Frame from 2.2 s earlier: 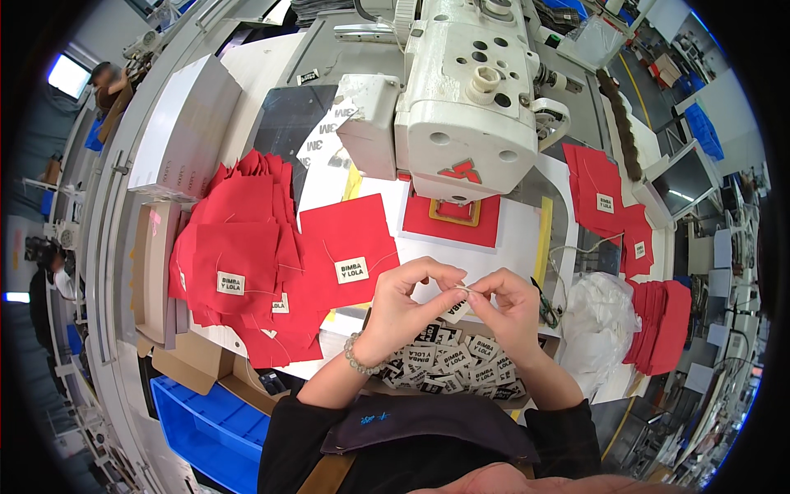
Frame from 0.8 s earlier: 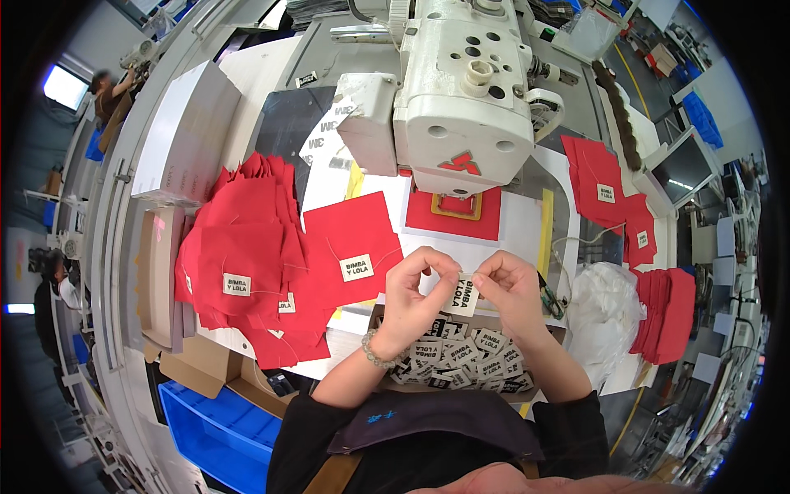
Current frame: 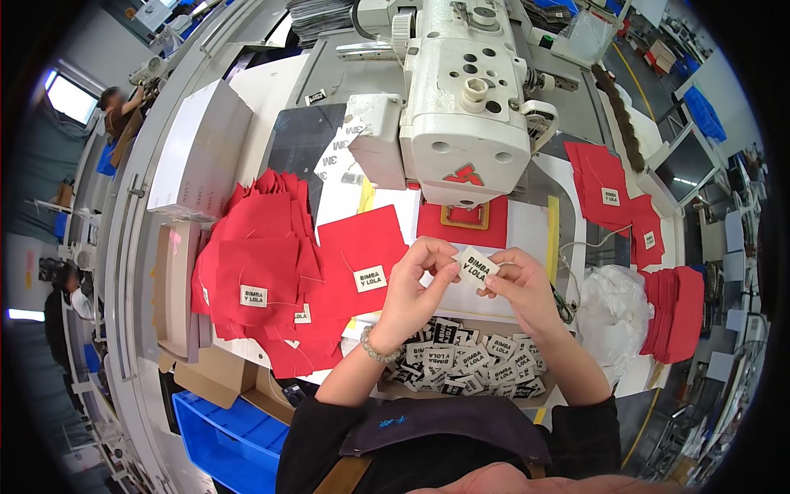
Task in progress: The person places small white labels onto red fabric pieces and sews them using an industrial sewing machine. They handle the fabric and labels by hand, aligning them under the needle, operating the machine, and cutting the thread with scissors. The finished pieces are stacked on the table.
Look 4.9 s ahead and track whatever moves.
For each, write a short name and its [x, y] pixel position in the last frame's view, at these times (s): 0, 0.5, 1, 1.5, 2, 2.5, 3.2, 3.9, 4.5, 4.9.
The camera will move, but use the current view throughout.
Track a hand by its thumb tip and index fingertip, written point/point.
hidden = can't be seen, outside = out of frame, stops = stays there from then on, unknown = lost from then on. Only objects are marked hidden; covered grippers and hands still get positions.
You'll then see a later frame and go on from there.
white BIMBA Y LOLA label: [476, 268] [473, 239] [466, 214] stops
left hand: [456, 268]/[452, 256] [420, 253]/[426, 236] [436, 254]/[446, 231] [459, 256]/[463, 218] [443, 247]/[441, 215] [460, 243]/[449, 212] [451, 244]/[448, 215] [462, 244]/[451, 213] [464, 254]/[467, 222] [468, 251]/[473, 223]
right hand: [486, 279]/[486, 259] [486, 245]/[490, 229] [478, 212]/[479, 203] [475, 207]/[476, 200] [473, 209]/[474, 205] [473, 209]/[479, 204] [473, 209]/[474, 201] [497, 218]/[489, 207] [496, 231]/[485, 221] [494, 245]/[483, 229]

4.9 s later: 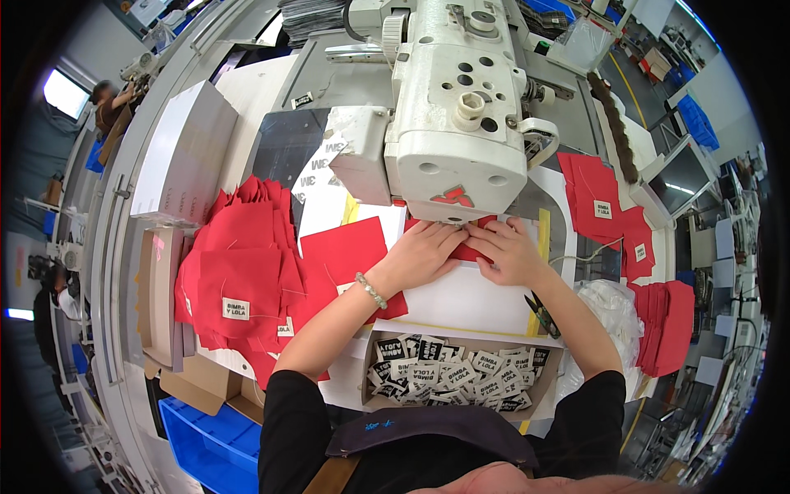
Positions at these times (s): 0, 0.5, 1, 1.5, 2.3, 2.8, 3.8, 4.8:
red fabric piece: [462, 240] [458, 237] [447, 237] [439, 239] [439, 240] [441, 240] [454, 238] [450, 239]
left hand: [455, 263]/[461, 235] [438, 257]/[447, 242] [426, 248]/[429, 236] [423, 249]/[431, 230] [425, 249]/[433, 228] [424, 250]/[432, 229] [432, 262]/[434, 230] [432, 250]/[420, 226]
right hand: [482, 257]/[471, 241] [479, 258]/[469, 236] [470, 257]/[463, 237] [459, 252]/[444, 232] [460, 259]/[446, 235] [468, 257]/[455, 238] [485, 251]/[480, 236] [477, 250]/[473, 235]

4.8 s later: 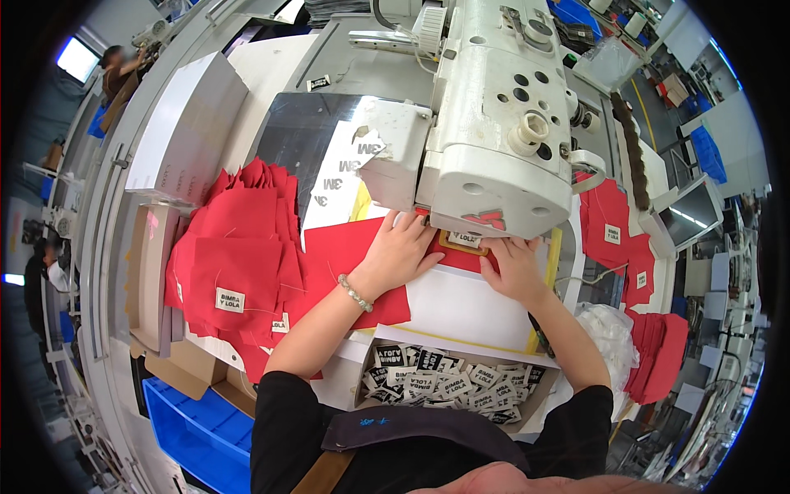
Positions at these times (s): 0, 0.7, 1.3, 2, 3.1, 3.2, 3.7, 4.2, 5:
red fabric piece: [460, 247] [463, 247] [457, 247] [456, 246] [456, 244] [453, 238] [453, 238] [445, 241] [438, 238]
left hand: [440, 255]/[429, 230] [441, 254]/[431, 228] [437, 253]/[432, 224] [438, 250]/[433, 226] [423, 240]/[426, 222] [423, 233]/[427, 218] [423, 229]/[428, 218] [409, 231]/[416, 216] [406, 232]/[409, 218]
right hand: [485, 260]/[484, 245] [494, 255]/[487, 239] [480, 259]/[464, 242] [481, 260]/[463, 241] [480, 255]/[467, 238] [481, 249]/[469, 233] [481, 248]/[471, 232] [476, 262]/[466, 245] [471, 274]/[467, 257]

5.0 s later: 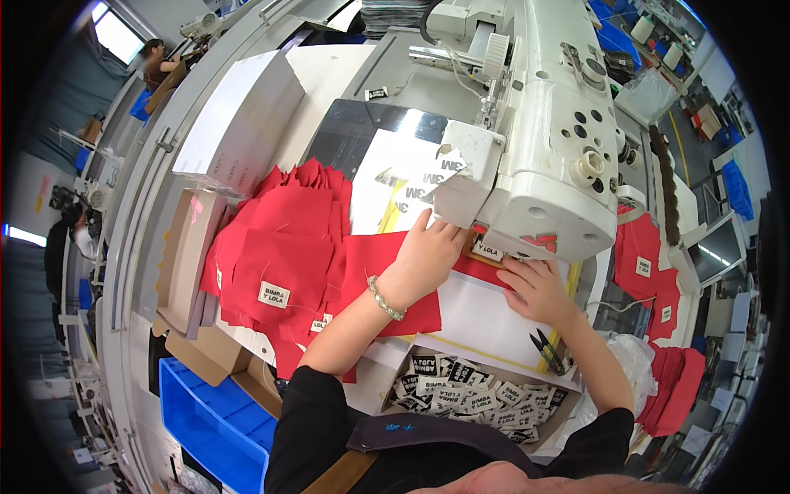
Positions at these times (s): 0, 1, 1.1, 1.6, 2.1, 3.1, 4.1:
red fabric piece: [483, 256] [499, 263] stops
black and green thread snips: [547, 351] [552, 333] [554, 312] [542, 259] [530, 254] hidden [540, 253]
left hand: [452, 247]/[456, 234] [478, 266]/[491, 253] [477, 266]/[490, 252] [481, 266]/[493, 250] [485, 277]/[492, 249] stops
right hand: [508, 294]/[507, 277] [553, 334]/[557, 324] [556, 312]/[559, 305] [529, 255]/[532, 240] [520, 247]/[520, 232] [521, 245]/[524, 221] [526, 248]/[529, 227]

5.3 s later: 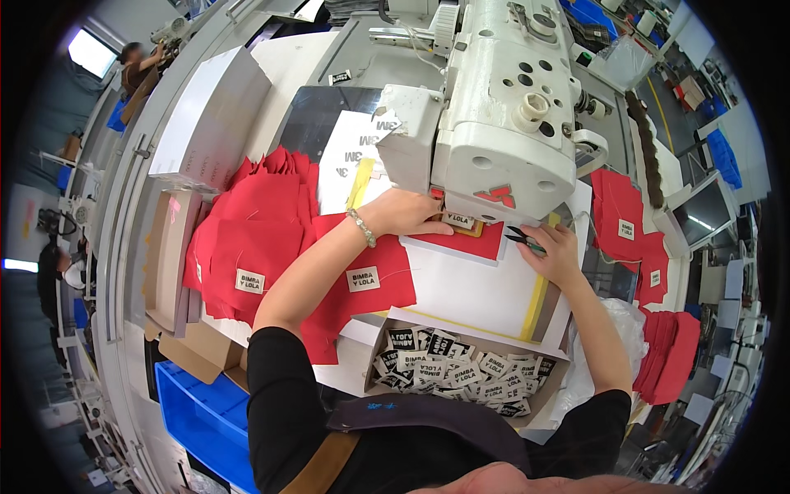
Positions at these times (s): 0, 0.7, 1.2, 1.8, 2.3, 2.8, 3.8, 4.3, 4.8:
black and green thread snips: [527, 241] [527, 241] [526, 241] [526, 241] [528, 241] [527, 242] [531, 236] [533, 226] [538, 232]
left hand: [449, 233]/[431, 217] [447, 234]/[424, 219] [444, 236]/[440, 215] [442, 236]/[447, 222] [445, 237]/[459, 227] [443, 238]/[460, 228] [439, 230]/[450, 219] [439, 219]/[437, 208] [422, 227]/[430, 210]

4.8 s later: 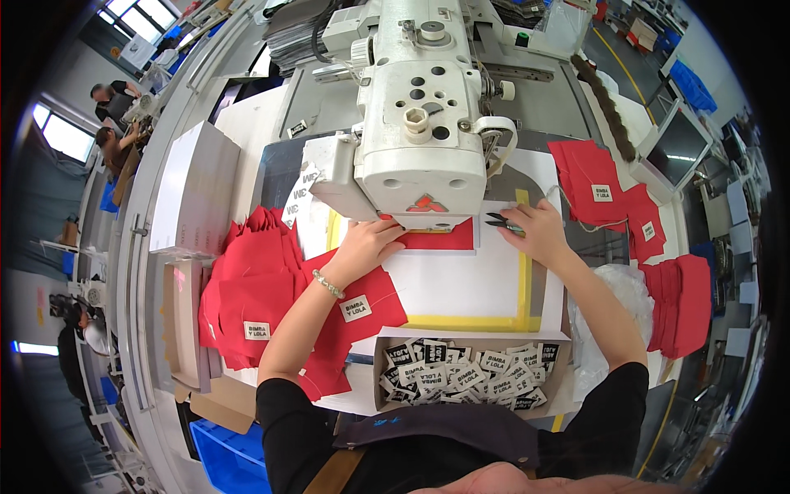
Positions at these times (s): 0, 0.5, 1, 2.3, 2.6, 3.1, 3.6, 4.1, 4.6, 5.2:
white BIMBA Y LOLA label: [436, 227] [436, 227] [436, 227] [441, 264] [433, 269] [380, 310] [381, 315] [383, 321] [417, 333] [418, 336]
red fabric piece: [433, 231] [447, 237] [448, 235] [445, 261] [435, 258] [377, 297] [365, 307] [385, 311] [419, 306] [426, 327]
black and green thread snips: [506, 224] [536, 232] [536, 232] [532, 238] [505, 243] [448, 257] [453, 245] [463, 259] stops
left hand: [400, 249]/[404, 231] [403, 258]/[417, 249] [430, 268]/[421, 251] [395, 292]/[410, 280] [405, 299]/[412, 294] [381, 361]/[389, 349] [358, 325]/[357, 318] [385, 352]/[386, 350] [372, 342]/[352, 295] [410, 341]/[371, 272]
right hand: [505, 229]/[508, 216] [504, 261]/[497, 253] [492, 253]/[491, 252] [536, 249]/[536, 235] [515, 253]/[507, 239] [460, 260]/[440, 246] [447, 268]/[446, 250] [424, 263]/[405, 290] [463, 321]/[446, 308] [468, 336]/[454, 321]

